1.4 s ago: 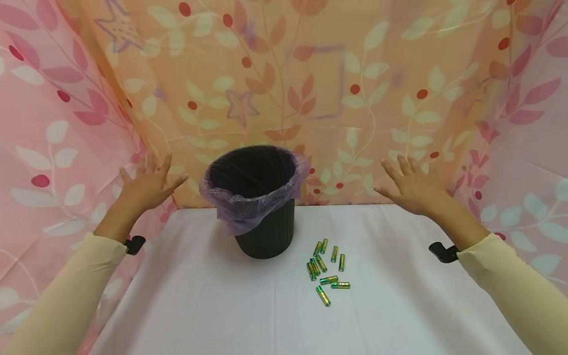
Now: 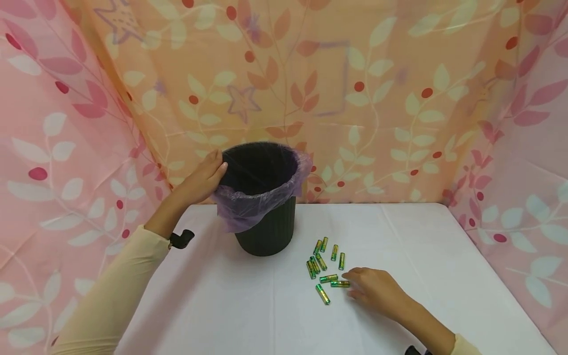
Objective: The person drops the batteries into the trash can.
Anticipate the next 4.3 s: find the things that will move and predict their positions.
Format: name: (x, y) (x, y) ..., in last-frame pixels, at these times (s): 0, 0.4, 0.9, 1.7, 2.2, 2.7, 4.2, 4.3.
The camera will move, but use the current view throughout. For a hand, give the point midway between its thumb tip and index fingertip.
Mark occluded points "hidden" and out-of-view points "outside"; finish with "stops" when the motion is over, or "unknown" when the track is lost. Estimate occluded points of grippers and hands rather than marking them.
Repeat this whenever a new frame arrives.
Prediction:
green and gold battery: (340, 284) (340, 284) (341, 284) (340, 279) (338, 267) (336, 247) (300, 186) (298, 182)
right hand: (345, 288) (341, 292) (342, 289) (343, 285) (341, 274) (341, 253) (305, 191) (302, 187)

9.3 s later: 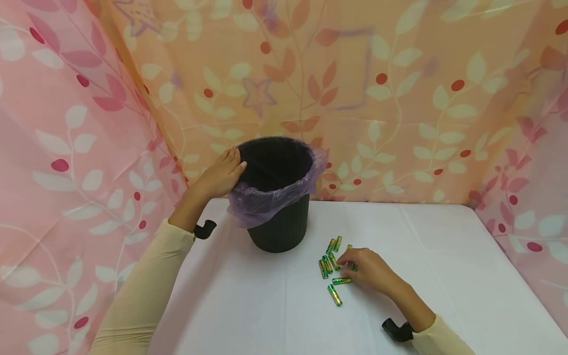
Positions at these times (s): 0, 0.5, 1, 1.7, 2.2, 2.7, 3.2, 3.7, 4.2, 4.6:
green and gold battery: (342, 281) (340, 279) (340, 281) (340, 278) (340, 270) (339, 258) (340, 241) (337, 223) (328, 201) (316, 182)
right hand: (340, 271) (340, 281) (340, 285) (339, 282) (338, 274) (340, 261) (341, 244) (338, 226) (330, 202) (319, 183)

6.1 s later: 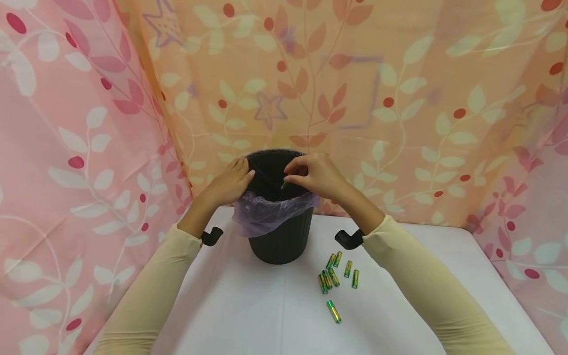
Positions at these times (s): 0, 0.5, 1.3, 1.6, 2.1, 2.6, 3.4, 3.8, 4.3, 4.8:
right hand: (284, 178) (290, 182) (306, 207) (315, 219) (325, 239) (333, 258) (340, 265) (347, 265) (355, 267) (356, 273)

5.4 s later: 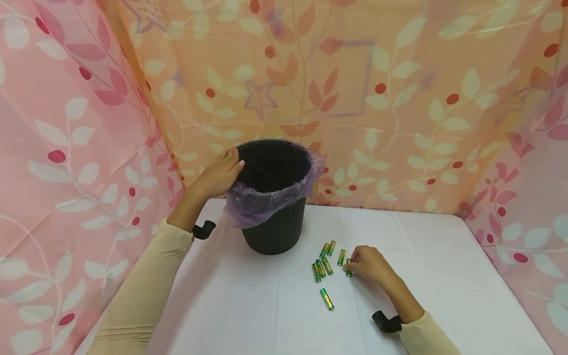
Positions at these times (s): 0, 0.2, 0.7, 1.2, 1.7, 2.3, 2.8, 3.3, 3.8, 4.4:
green and gold battery: (349, 268) (349, 268) (352, 267) (355, 262) (354, 255) (354, 250) (352, 248) (347, 244) (338, 236) (329, 218)
right hand: (349, 269) (350, 271) (354, 272) (358, 267) (356, 257) (352, 251) (350, 249) (346, 246) (337, 238) (329, 221)

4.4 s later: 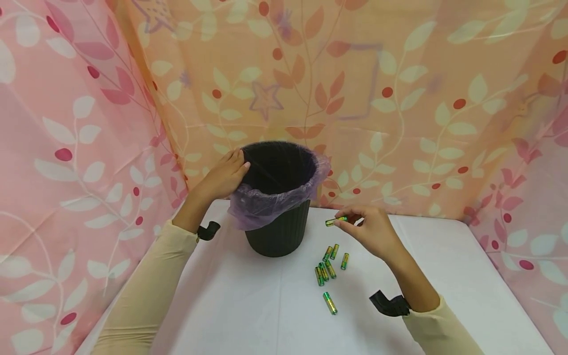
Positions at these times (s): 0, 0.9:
green and gold battery: (335, 221) (327, 191)
right hand: (334, 223) (325, 192)

